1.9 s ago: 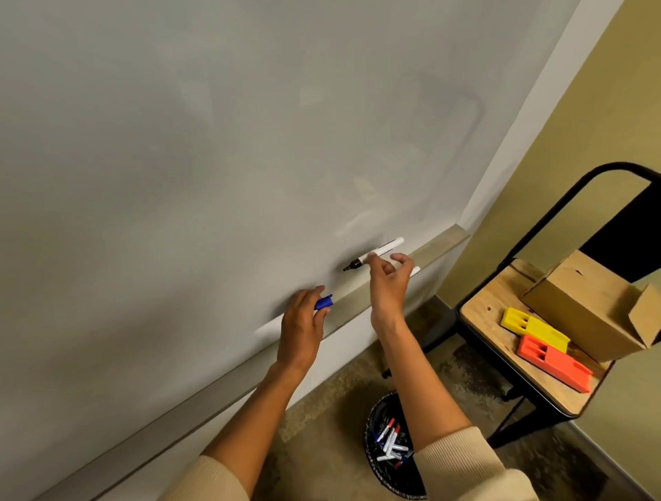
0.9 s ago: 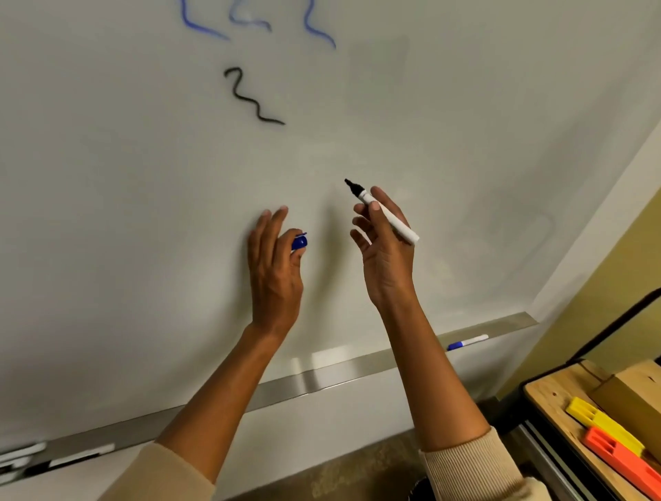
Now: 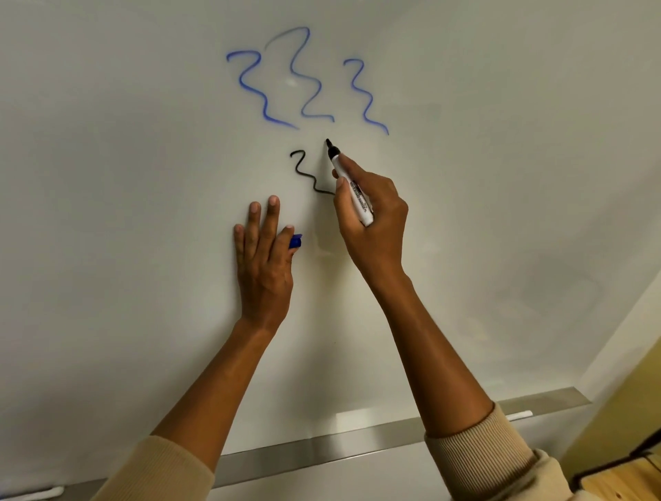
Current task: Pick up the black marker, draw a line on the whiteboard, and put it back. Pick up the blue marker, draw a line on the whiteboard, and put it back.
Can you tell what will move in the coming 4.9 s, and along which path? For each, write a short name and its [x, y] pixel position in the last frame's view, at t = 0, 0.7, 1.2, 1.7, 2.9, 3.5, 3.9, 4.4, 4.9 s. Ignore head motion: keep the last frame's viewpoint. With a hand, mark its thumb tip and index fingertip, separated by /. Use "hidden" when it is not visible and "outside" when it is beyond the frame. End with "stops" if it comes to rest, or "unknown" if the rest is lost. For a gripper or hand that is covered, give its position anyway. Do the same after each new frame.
black-tipped white marker: [351, 186] [400, 231] [358, 356] [331, 409] [137, 483] [123, 498] [103, 496] stops
blue marker cap: [294, 241] [298, 252] [306, 345] [305, 415] [86, 489] [70, 498] outside stops
left hand: [288, 245]/[289, 226] [301, 255]/[298, 245] [314, 352]/[314, 334] [329, 409]/[331, 408] [91, 496]/[93, 482] outside outside/[150, 484] outside/[271, 462] [400, 486]/[387, 440]
right hand: [345, 184]/[348, 158] [393, 226]/[388, 213] [376, 335]/[344, 353] [344, 383]/[327, 406] [130, 484]/[127, 480] [117, 490]/[116, 488] [167, 494]/[199, 451] [263, 488]/[299, 445] [412, 439]/[434, 417]

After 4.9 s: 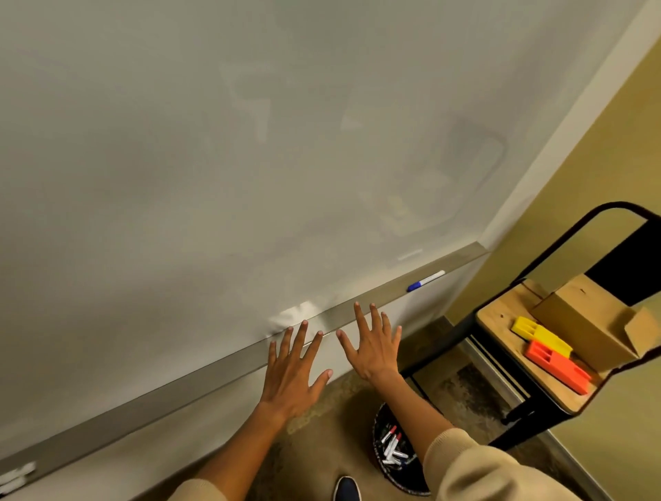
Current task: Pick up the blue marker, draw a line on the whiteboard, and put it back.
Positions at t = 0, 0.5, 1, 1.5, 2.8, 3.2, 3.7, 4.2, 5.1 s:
blue-tipped white marker: [426, 280] [426, 280] [426, 278] [410, 293] [371, 324] [315, 255] outside outside [293, 225]
blue marker cap: [414, 286] [414, 286] [406, 294] [396, 303] [201, 426] [165, 323] [128, 107] [144, 125] [177, 216]
left hand: [332, 370]/[317, 333] [379, 333]/[362, 303] [381, 326]/[365, 303] [377, 321]/[370, 307] [200, 425]/[196, 447] [168, 331]/[165, 315] [127, 124]/[120, 99] [136, 124]/[118, 93] [185, 225]/[172, 203]
right hand: [339, 329]/[360, 301] [402, 285]/[416, 275] [412, 280]/[417, 285] [404, 295]/[413, 287] [367, 315]/[346, 325] [298, 243]/[289, 241] outside outside [315, 192]/[269, 208]

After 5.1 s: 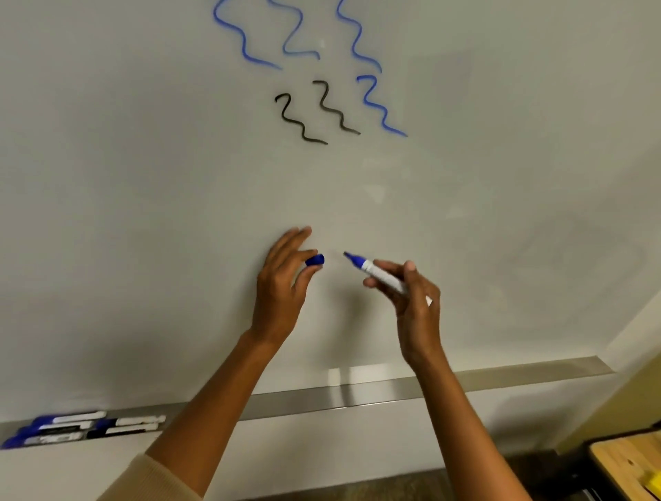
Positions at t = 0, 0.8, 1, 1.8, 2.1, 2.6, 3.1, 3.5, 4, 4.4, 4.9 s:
black-tipped white marker: [131, 421] [131, 421] [131, 421] [131, 421] [131, 421] [131, 421] [133, 422] [146, 419] [233, 409] [299, 400] [307, 401]
blue marker cap: [105, 424] [105, 424] [105, 424] [105, 424] [105, 424] [105, 424] [112, 425] [124, 422] [215, 410] [280, 402] [286, 402]
blue-tipped white marker: [388, 279] [348, 381] [351, 385] [241, 407] [178, 413] [134, 411] [135, 414] [148, 411] [236, 401] [299, 393] [307, 394]
blue marker cap: [315, 260] [325, 382] [322, 388] [218, 401] [158, 415] [118, 412] [115, 417] [129, 414] [220, 403] [281, 395] [286, 395]
bunch of blue- and black-capped markers: [62, 430] [62, 430] [62, 430] [62, 430] [62, 430] [69, 429] [71, 429] [88, 426] [179, 414] [244, 405] [257, 404]
left hand: [318, 267]/[315, 252] [351, 382]/[351, 374] [348, 386]/[344, 386] [199, 421]/[193, 412] [100, 426]/[101, 420] [39, 425]/[39, 421] [40, 426]/[27, 431] [65, 422]/[52, 428] [149, 415]/[149, 419] [209, 415]/[218, 411] [233, 409]/[232, 402]
right hand: [408, 259]/[374, 265] [360, 362]/[351, 380] [357, 367]/[349, 385] [248, 409]/[244, 406] [189, 422]/[182, 411] [152, 416]/[143, 404] [155, 424]/[160, 405] [166, 419]/[172, 404] [253, 406]/[258, 393] [322, 405]/[319, 392] [337, 395]/[346, 381]

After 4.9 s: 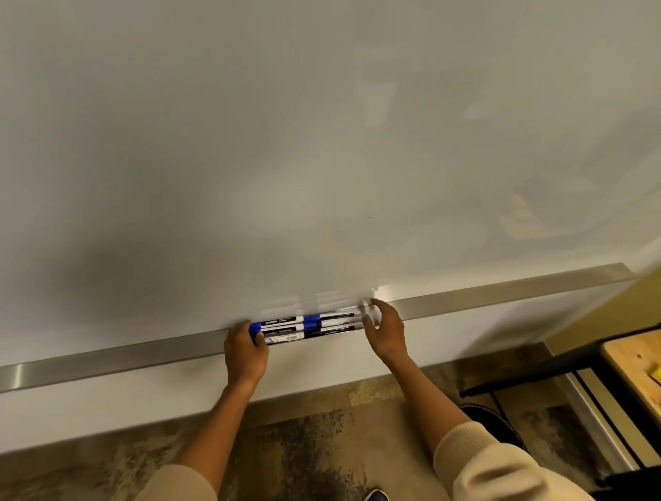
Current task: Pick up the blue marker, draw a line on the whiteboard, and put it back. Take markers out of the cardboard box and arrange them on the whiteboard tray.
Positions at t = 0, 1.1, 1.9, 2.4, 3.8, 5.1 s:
left hand: [259, 336]/[256, 329] [554, 417]/[558, 367] outside outside outside outside
right hand: [365, 316]/[372, 302] [598, 422]/[654, 409] outside outside outside outside

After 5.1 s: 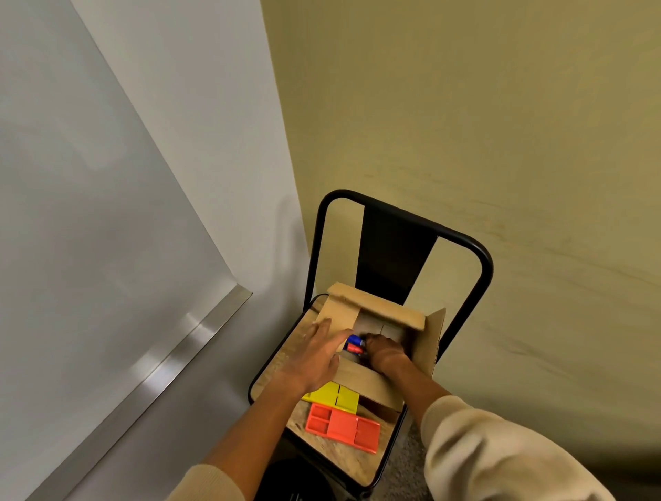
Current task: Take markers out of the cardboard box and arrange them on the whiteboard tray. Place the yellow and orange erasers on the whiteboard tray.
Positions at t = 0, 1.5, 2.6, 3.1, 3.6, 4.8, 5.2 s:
bunch of two blue markers and one red marker: [358, 345] outside outside outside outside stops
left hand: [336, 353]/[349, 326] outside/[166, 476] outside outside outside outside outside
right hand: [367, 353]/[365, 338] outside outside outside outside outside outside

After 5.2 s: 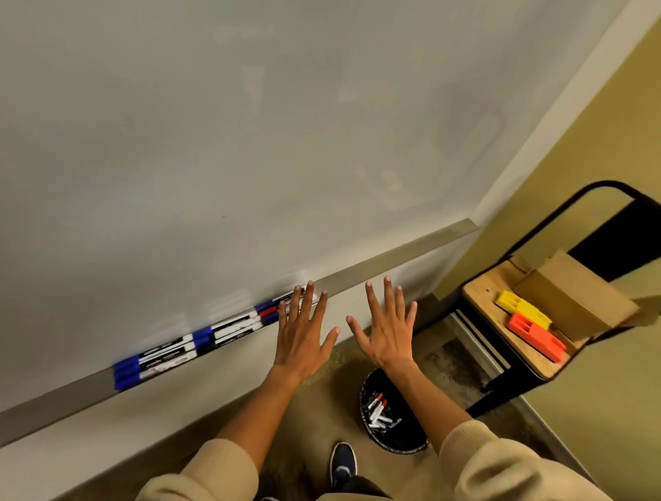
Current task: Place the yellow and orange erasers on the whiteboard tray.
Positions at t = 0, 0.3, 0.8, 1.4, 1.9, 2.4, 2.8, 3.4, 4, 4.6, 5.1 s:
yellow eraser: [524, 310] [524, 310] [524, 310] [520, 312] [515, 319] [503, 303] [447, 289] [308, 348] [196, 371] [170, 368] [129, 377]
orange eraser: [536, 337] [536, 337] [536, 337] [530, 334] [558, 354] [559, 331] [516, 302] [411, 313] [344, 281] [338, 280] [337, 279]
left hand: [337, 328]/[321, 291] [385, 323]/[373, 283] [495, 310]/[487, 279] [505, 307]/[522, 290] [516, 319]/[528, 303] [515, 314]/[514, 291] [455, 312]/[450, 288] [316, 395]/[300, 358] [206, 420]/[182, 389] [171, 414]/[157, 379] [124, 430]/[112, 391]
right hand: [350, 315]/[371, 283] [405, 311]/[428, 285] [529, 315]/[552, 299] [527, 352]/[542, 334] [564, 368]/[575, 353] [565, 347]/[578, 328] [525, 320]/[533, 298] [424, 339]/[427, 306] [371, 303]/[356, 275] [349, 305]/[336, 280] [337, 306]/[331, 279]

